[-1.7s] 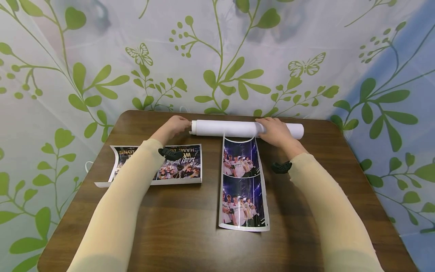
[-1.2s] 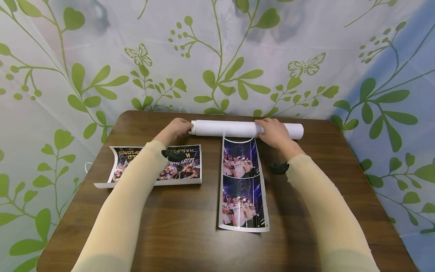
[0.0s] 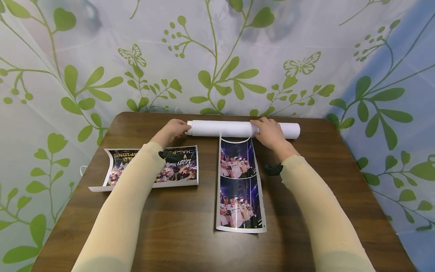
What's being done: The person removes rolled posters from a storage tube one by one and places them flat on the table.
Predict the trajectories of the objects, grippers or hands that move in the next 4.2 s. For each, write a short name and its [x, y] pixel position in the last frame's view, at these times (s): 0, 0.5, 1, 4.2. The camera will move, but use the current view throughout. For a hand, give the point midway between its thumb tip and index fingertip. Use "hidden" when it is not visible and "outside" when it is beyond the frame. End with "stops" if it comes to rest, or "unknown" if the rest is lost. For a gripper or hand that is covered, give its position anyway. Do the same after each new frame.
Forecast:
left hand: [193, 127] [188, 126] [175, 125] unknown

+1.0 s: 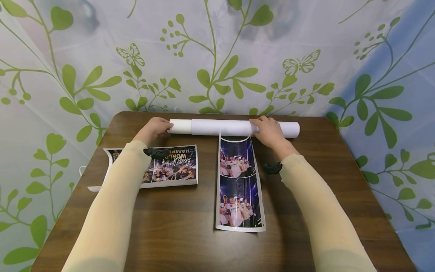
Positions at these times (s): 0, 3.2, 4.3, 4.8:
race car poster: [181, 127] hidden [124, 110] [113, 86]
right hand: [255, 126] [256, 125] [255, 124] [252, 117]

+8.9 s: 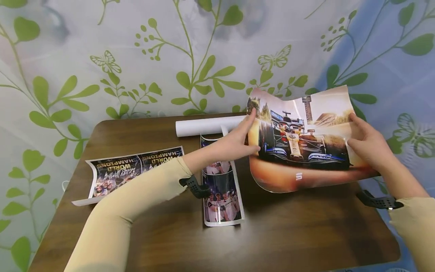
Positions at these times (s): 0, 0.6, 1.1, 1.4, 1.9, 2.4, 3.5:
race car poster: hidden [297, 165] [290, 161] [292, 164] [288, 165] [287, 166] [279, 161]

